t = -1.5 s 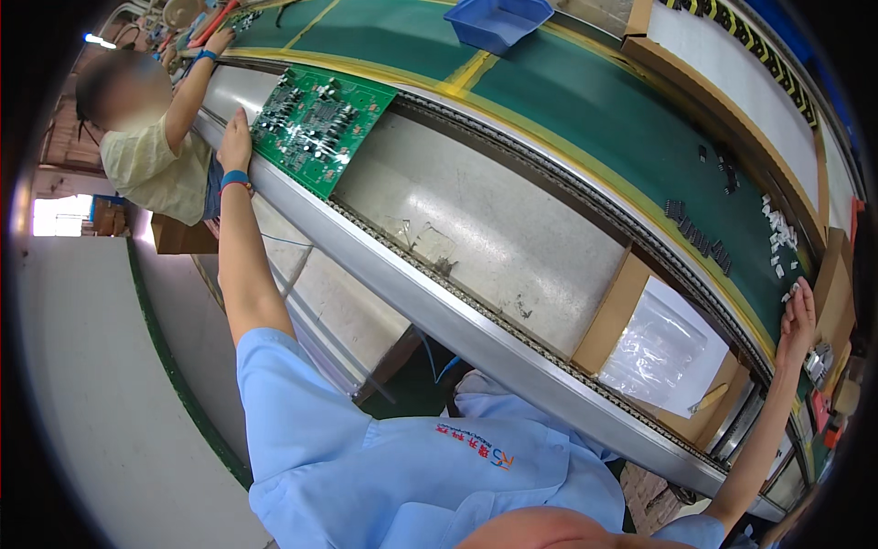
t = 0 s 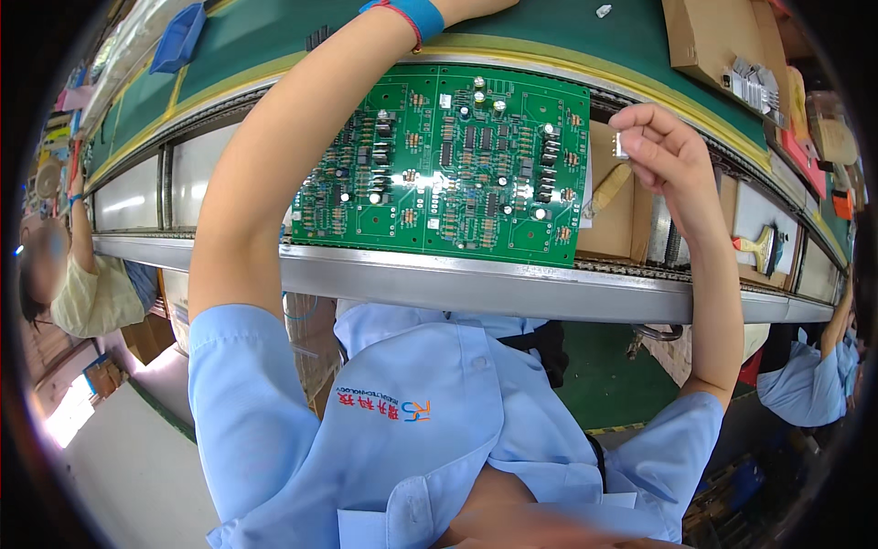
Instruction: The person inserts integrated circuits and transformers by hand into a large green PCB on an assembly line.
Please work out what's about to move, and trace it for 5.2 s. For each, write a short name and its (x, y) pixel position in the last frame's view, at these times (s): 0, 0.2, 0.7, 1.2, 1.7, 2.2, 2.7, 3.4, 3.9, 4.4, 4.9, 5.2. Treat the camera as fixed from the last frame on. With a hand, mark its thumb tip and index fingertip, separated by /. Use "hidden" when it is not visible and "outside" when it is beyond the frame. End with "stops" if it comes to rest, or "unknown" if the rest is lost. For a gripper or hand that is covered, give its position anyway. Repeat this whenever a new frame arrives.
white plastic connector: (620, 144) (603, 150) (589, 143) stops
white plastic connector: hidden hidden hidden hidden (389, 100) (424, 116) stops
white plastic connector: hidden hidden hidden hidden (644, 127) (640, 155) (641, 163) (632, 163) (584, 210) (585, 212) (628, 225) (628, 225)
white plastic connector: hidden hidden hidden hidden hidden hidden hidden hidden (388, 131) (399, 189) (423, 195) (420, 202)
left hand: outside outside outside (339, 43)/(380, 43) (382, 108)/(400, 96) (415, 132)/(411, 107) (421, 114)/(419, 86) outside (389, 148)/(404, 119) (387, 206)/(393, 173) (412, 205)/(421, 180) (406, 218)/(415, 188)
right hand: (625, 136)/(613, 123) (612, 146)/(601, 130) (593, 139)/(588, 117) (592, 133)/(590, 114) (640, 132)/(624, 111) (640, 159)/(619, 143) (639, 165)/(625, 153) (623, 171)/(607, 156) (586, 214)/(580, 193) (588, 211)/(590, 193) (615, 140)/(617, 122) (629, 134)/(631, 117)

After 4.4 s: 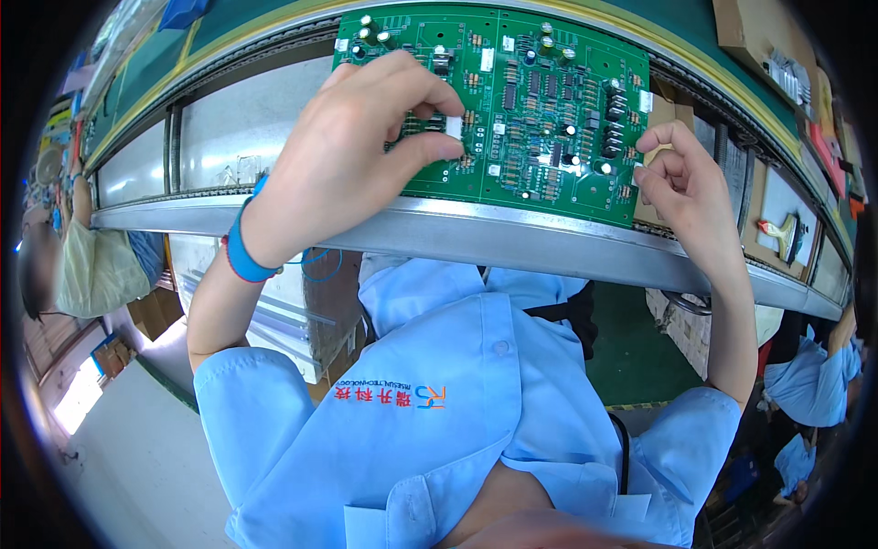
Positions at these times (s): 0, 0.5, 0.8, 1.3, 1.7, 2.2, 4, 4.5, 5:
white plastic connector: (639, 172) (677, 188) stops
white plastic connector: (453, 129) (476, 139) (475, 144) (542, 151) stops
silver finned heat sink: hidden hidden hidden hidden hidden (770, 56) hidden (771, 44) (713, 20)
left hand: (434, 149)/(445, 112) (460, 152)/(474, 124) (454, 164)/(469, 130) (287, 108)/(279, 118) (390, 71)/(358, 82) outside (586, 71)/(594, 58) outside outside
right hand: (638, 172)/(641, 153) (668, 103)/(666, 86) (680, 99)/(681, 83) (778, 68)/(786, 68) (764, 64)/(779, 64) (761, 50)/(766, 35) unknown

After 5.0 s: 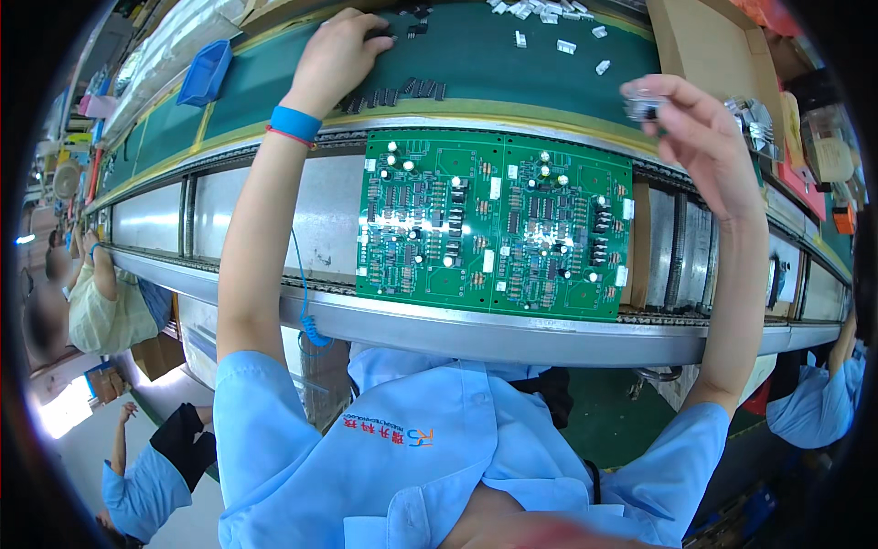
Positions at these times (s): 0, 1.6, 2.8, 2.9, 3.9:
silver finned heat sink: (642, 104) (552, 149) stops
left hand: (378, 38)/(380, 23) (376, 88)/(391, 73) (367, 174)/(367, 168) (372, 173)/(371, 167) (326, 108)/(325, 110)
right hand: (666, 100)/(639, 88) (577, 145)/(563, 99) (672, 70)/(647, 30) (672, 68)/(645, 29) (444, 141)/(415, 96)

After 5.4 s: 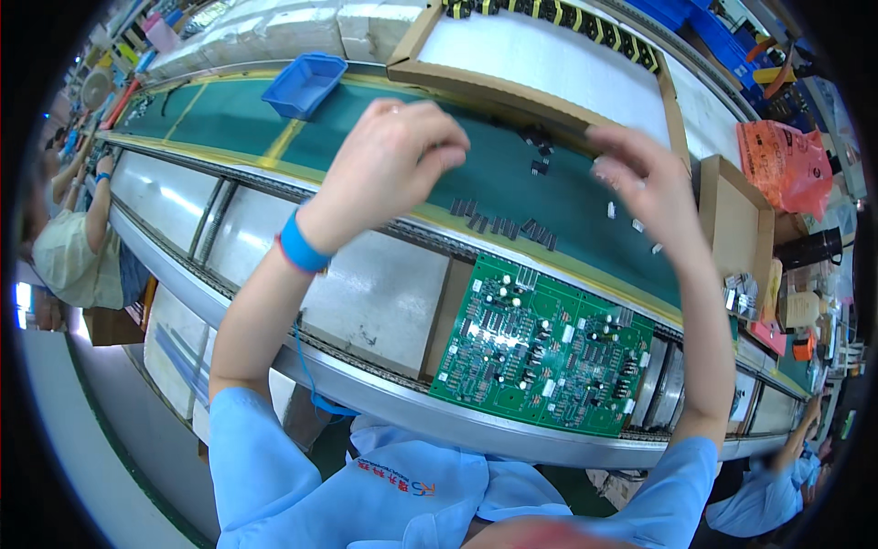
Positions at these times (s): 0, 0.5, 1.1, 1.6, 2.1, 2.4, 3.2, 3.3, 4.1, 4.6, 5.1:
black and yellow transformer: hidden (494, 8) hidden hidden (585, 301) (552, 297) (547, 302) stops
black and yellow transformer: hidden (460, 4) (405, 40) (404, 115) (409, 243) (444, 281) (507, 395) (514, 404) stops
left hand: (456, 149)/(456, 142) (451, 2)/outside (422, 59)/(431, 16) (338, 129)/(355, 66) (382, 193)/(425, 184) (451, 297)/(466, 253) (490, 415)/(512, 379) (495, 422)/(519, 391) (509, 175)/(518, 149) (459, 15)/outside (455, 10)/outside
right hand: (601, 175)/(594, 138) (491, 26)/outside (470, 10)/(467, 1) (515, 5)/outside (584, 311)/(586, 279) (556, 309)/(558, 281) (564, 311)/(563, 271) (581, 322)/(580, 278) (639, 350)/(648, 322) (635, 354)/(645, 326) (631, 351)/(639, 322)

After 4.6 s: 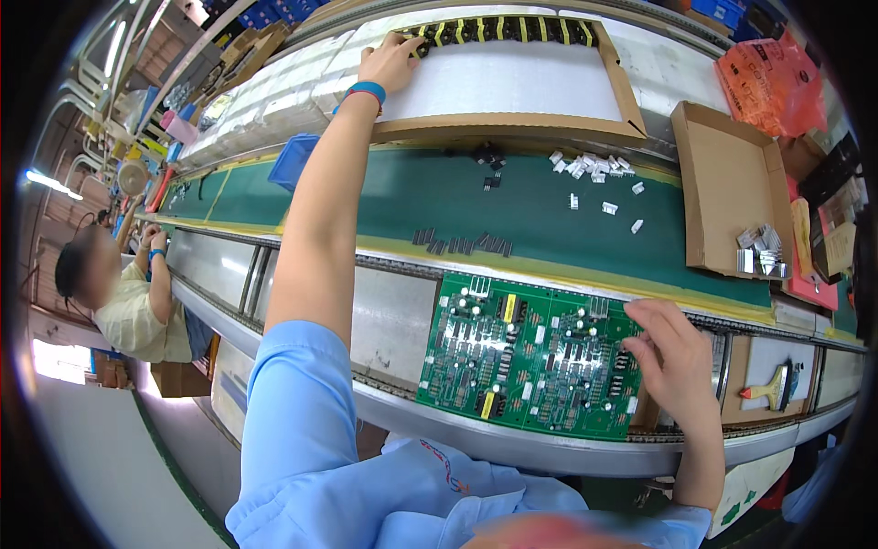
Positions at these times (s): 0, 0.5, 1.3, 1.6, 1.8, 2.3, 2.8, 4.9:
black and yellow transformer: (416, 48) (410, 46) (588, 287) (597, 421) stops
black and yellow transformer: hidden hidden (531, 283) (547, 298) (561, 310) (586, 334) (607, 355) (630, 327)
left hand: (412, 60)/(419, 38) (408, 57)/(412, 36) (551, 287)/(582, 249) (569, 426)/(602, 406) (578, 421)/(610, 403) (570, 419)/(604, 396) (595, 384)/(630, 350) (232, 271)/(240, 244)
right hand: (630, 343)/(633, 311) (630, 341)/(631, 308) (672, 294)/(678, 269) (676, 285)/(681, 264) (686, 277)/(689, 263) (684, 281)/(686, 274) (682, 304)/(690, 287) (605, 265)/(600, 240)

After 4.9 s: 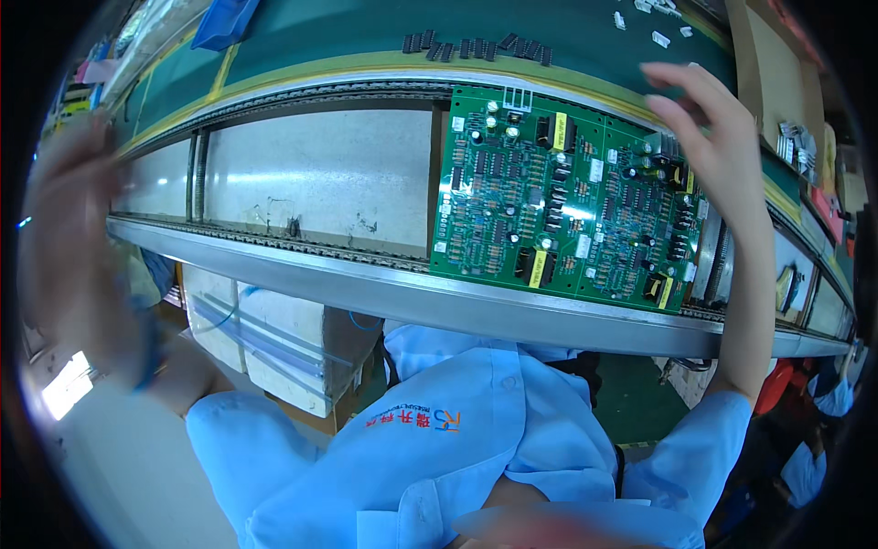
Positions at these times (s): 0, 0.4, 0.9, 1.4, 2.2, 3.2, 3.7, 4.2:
large green PCB: (583, 206) (582, 207) (658, 232) (634, 245) stops
black IC chip: (546, 56) (552, 61) (582, 72) (584, 75) (700, 306) (694, 302) (693, 302) hidden
left hand: (105, 174)/(116, 126) (416, 228)/(424, 215) (510, 244)/(527, 227) (429, 235)/(446, 213) (421, 228)/(444, 210) (413, 224)/(436, 206) (412, 224)/(436, 207) (419, 227)/(439, 208)
right hand: (656, 101)/(648, 70) (559, 75)/(557, 51) (604, 73)/(608, 63) (607, 79)/(622, 83) (702, 306)/(705, 310) (700, 305)/(703, 309) (699, 304)/(704, 306) (713, 279)/(722, 286)

